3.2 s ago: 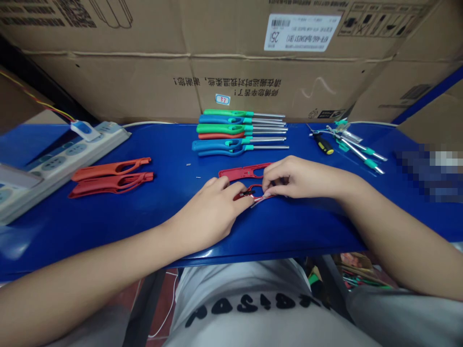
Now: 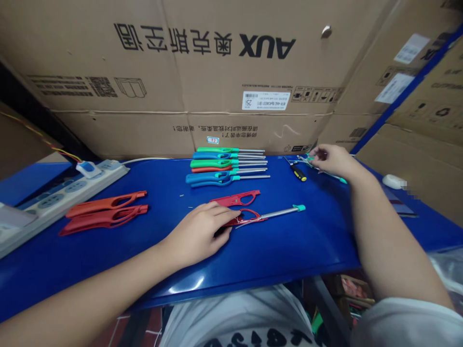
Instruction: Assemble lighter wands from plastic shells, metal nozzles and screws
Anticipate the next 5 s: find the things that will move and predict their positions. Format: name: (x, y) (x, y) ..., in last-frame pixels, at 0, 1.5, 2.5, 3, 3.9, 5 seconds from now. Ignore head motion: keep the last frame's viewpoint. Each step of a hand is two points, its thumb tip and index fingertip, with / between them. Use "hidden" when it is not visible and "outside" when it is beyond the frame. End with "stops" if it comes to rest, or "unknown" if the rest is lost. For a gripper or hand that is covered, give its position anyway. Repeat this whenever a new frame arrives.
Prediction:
red lighter shell half with wiring: (241, 219) (234, 220) (232, 223) (231, 224) (233, 223) (235, 222)
left hand: (228, 228)/(244, 216) (233, 228)/(238, 215) (233, 228)/(237, 218) (232, 229)/(236, 217) (234, 230)/(237, 224) (232, 228)/(235, 225)
right hand: (309, 165)/(308, 160) (255, 213)/(253, 219) (251, 219)/(253, 223) (250, 221)/(253, 229) (242, 224)/(249, 221) (243, 223)/(251, 219)

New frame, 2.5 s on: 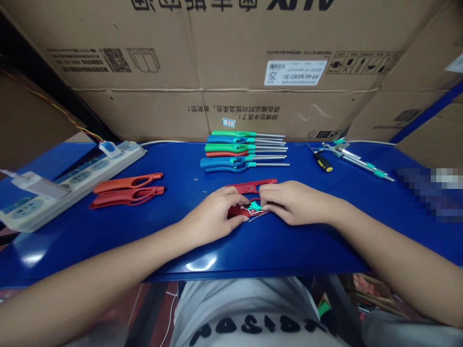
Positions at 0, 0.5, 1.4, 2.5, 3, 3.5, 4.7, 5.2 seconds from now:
left hand: (247, 216)/(251, 205) (246, 216)/(251, 205) (248, 218)/(251, 212) (246, 216)/(249, 212) (246, 216)/(254, 204) (245, 214)/(257, 200) (249, 218)/(261, 216) (247, 218)/(259, 216)
right hand: (267, 208)/(268, 212) (265, 210)/(268, 218) (257, 212)/(264, 210) (258, 212)/(266, 208) (260, 207)/(267, 205) (263, 209)/(268, 205) (280, 219)/(270, 217) (279, 222)/(271, 221)

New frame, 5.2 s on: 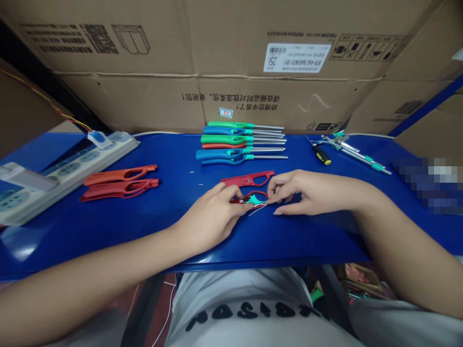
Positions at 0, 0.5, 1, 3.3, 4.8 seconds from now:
left hand: (244, 211)/(256, 209) (242, 209)/(255, 207) (242, 209)/(254, 205) (239, 202)/(254, 192) (248, 184)/(243, 180)
right hand: (276, 215)/(267, 214) (282, 221)/(262, 208) (284, 226)/(258, 203) (336, 142)/(342, 140) (262, 212)/(256, 208)

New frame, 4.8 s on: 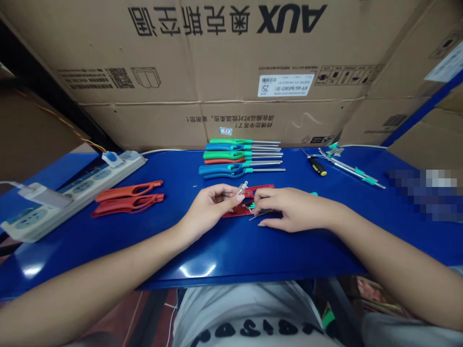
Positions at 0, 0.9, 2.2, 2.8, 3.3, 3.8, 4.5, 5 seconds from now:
left hand: (248, 197)/(243, 193) (250, 202)/(242, 199) (250, 201)/(243, 200) (250, 202)/(242, 199) (248, 203)/(243, 199) (247, 208)/(242, 203) stops
right hand: (262, 224)/(256, 220) (251, 203)/(254, 207) (276, 213)/(279, 205) (255, 214)/(257, 212) (254, 201)/(255, 201) stops

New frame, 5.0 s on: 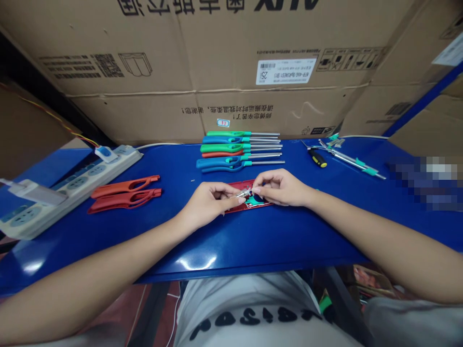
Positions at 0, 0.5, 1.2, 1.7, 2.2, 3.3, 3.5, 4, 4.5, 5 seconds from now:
clear gas tank with valve: (237, 195) (238, 197) (239, 195) (240, 194) (239, 199) (235, 206) (234, 206) (237, 205) stops
left hand: (247, 201)/(243, 197) (247, 201)/(242, 199) (248, 200)/(243, 198) (247, 200)/(242, 198) (248, 204)/(243, 201) (242, 210)/(242, 206) (242, 211)/(241, 206) (240, 205)/(244, 207) (242, 207)/(247, 205) (244, 207)/(248, 203)
right hand: (252, 191)/(255, 193) (250, 191)/(253, 193) (249, 187)/(255, 190) (248, 187)/(253, 190) (247, 192)/(253, 195) (256, 172)/(258, 177) (255, 172)/(257, 177) (253, 178)/(257, 184) (248, 198)/(248, 197) (248, 201)/(247, 197)

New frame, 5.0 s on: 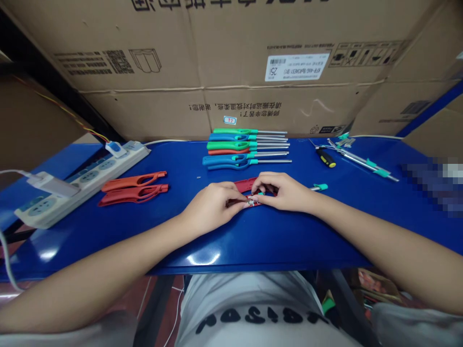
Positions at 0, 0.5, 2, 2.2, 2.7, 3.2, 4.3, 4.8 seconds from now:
red lighter shell half with wiring: (250, 202) (250, 203) (251, 202) (252, 201) (253, 201) (254, 202) (259, 199) (258, 199)
right hand: (253, 199)/(253, 195) (253, 200)/(254, 195) (274, 200)/(268, 201) (278, 201)/(268, 204) (282, 195)/(283, 193) (281, 204)/(291, 198) (286, 199)/(291, 202) (292, 195)/(289, 205)

